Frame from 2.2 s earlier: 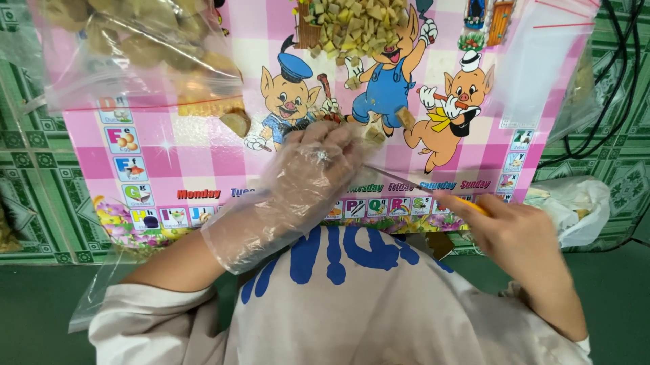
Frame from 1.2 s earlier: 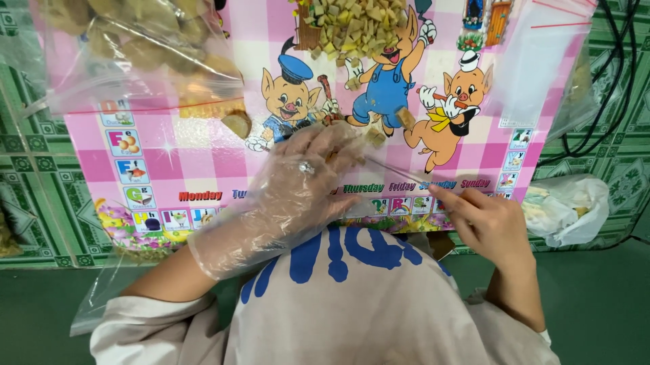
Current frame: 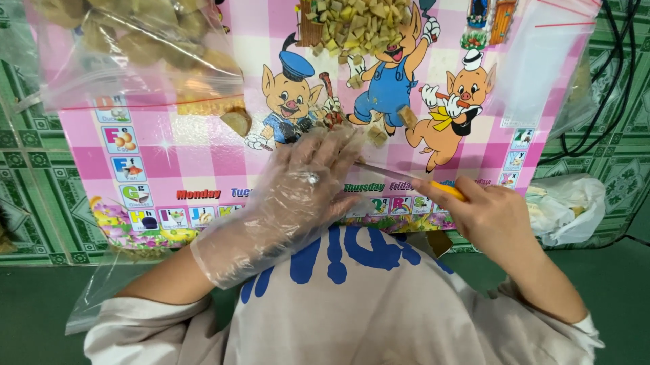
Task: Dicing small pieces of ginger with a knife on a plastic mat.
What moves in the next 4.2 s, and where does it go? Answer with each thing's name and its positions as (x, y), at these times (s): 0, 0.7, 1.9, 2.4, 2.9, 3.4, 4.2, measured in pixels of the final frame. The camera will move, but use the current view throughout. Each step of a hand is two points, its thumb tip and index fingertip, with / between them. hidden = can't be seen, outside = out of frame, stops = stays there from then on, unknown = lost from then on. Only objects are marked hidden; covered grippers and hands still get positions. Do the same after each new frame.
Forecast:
knife with yellow handle: (422, 182) (401, 200) (433, 205) (439, 205) (446, 197) (436, 195) (439, 195)
left hand: (361, 200)/(357, 139) (365, 198)/(362, 141) (377, 171)/(376, 151) (373, 166)/(387, 137) (364, 189)/(387, 143) (387, 198)/(386, 138) (384, 197)/(386, 140)
right hand: (464, 188)/(420, 179) (427, 214)/(402, 197) (456, 227)/(422, 199) (469, 226)/(434, 200) (480, 215)/(446, 196) (469, 214)/(442, 197) (472, 210)/(444, 197)

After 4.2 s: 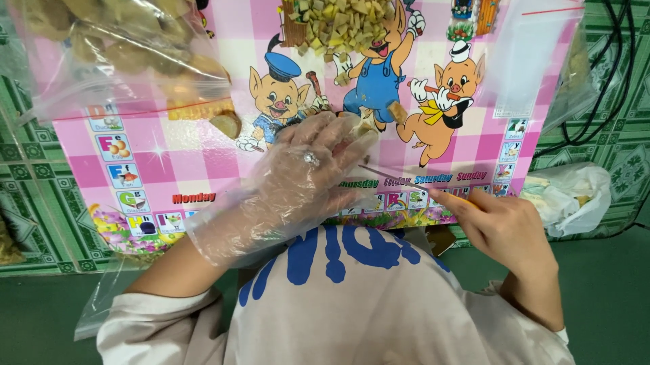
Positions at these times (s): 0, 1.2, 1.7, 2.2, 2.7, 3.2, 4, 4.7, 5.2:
knife with yellow handle: (431, 190) (434, 192) (454, 160) (462, 132) (461, 138) (465, 139) (458, 139) (471, 140) (423, 162)
left hand: (374, 193)/(370, 137) (390, 171)/(374, 160) (386, 195)/(365, 173) (378, 170)/(371, 174) (323, 63)/(325, 74) (351, 111)/(338, 68) (383, 33)/outside (381, 149)/(398, 98) (358, 165)/(338, 107)
right hand: (464, 203)/(435, 191) (456, 208)/(431, 186) (471, 187)/(461, 165) (463, 158)/(469, 131) (465, 161)/(470, 142) (471, 159)/(481, 142) (466, 161)/(475, 143) (469, 159)/(485, 140) (436, 186)/(429, 167)

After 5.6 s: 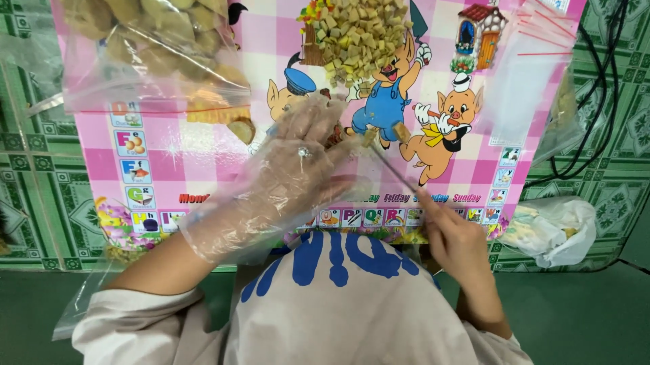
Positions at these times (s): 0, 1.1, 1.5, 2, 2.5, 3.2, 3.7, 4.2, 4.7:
knife with yellow handle: (416, 194) (425, 172) (420, 170) (428, 179) (442, 183) (425, 188) (431, 161) (430, 148) (426, 159)
small bunch of cut ginger pieces: (335, 157) (335, 157) (335, 157) (363, 148) (364, 146) (365, 148) (361, 146) stops
left hand: (353, 182)/(363, 133) (351, 174)/(327, 108) (354, 176)/(342, 115) (372, 164)/(378, 105) (357, 184)/(374, 140) (361, 180)/(367, 131) (355, 182)/(362, 141) (354, 181)/(356, 142) (352, 186)/(358, 134)
right hand: (433, 217)/(422, 194) (454, 184)/(430, 170) (448, 187)/(421, 167) (459, 191)/(433, 179) (470, 202)/(443, 184) (451, 197)/(425, 185) (446, 169)/(443, 147) (441, 153)/(457, 138) (435, 167)/(455, 159)

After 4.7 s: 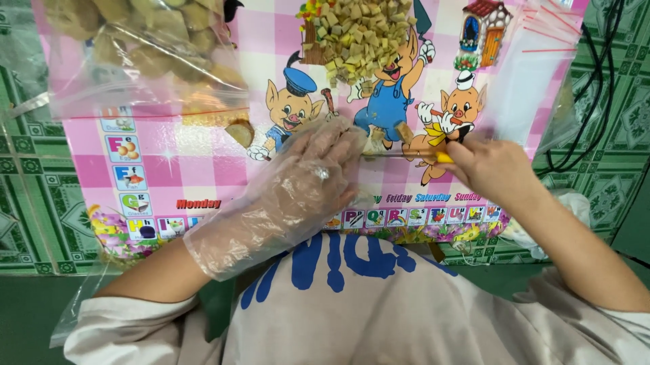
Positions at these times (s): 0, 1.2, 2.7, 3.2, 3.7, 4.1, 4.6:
knife with yellow handle: (429, 156) (436, 172) (490, 195) (488, 189) (471, 198) (439, 181) (428, 176)
left hand: (357, 188)/(362, 135) (374, 171)/(378, 127) (319, 148)/(340, 141) (345, 42)/(398, 16) (335, 148)/(394, 119) (362, 179)/(377, 131) (359, 178)/(373, 134)
right hand: (439, 165)/(459, 157) (445, 184)/(477, 182) (497, 211)/(527, 210) (496, 201)/(522, 208) (480, 210)/(501, 211) (448, 191)/(474, 194) (435, 187)/(458, 185)

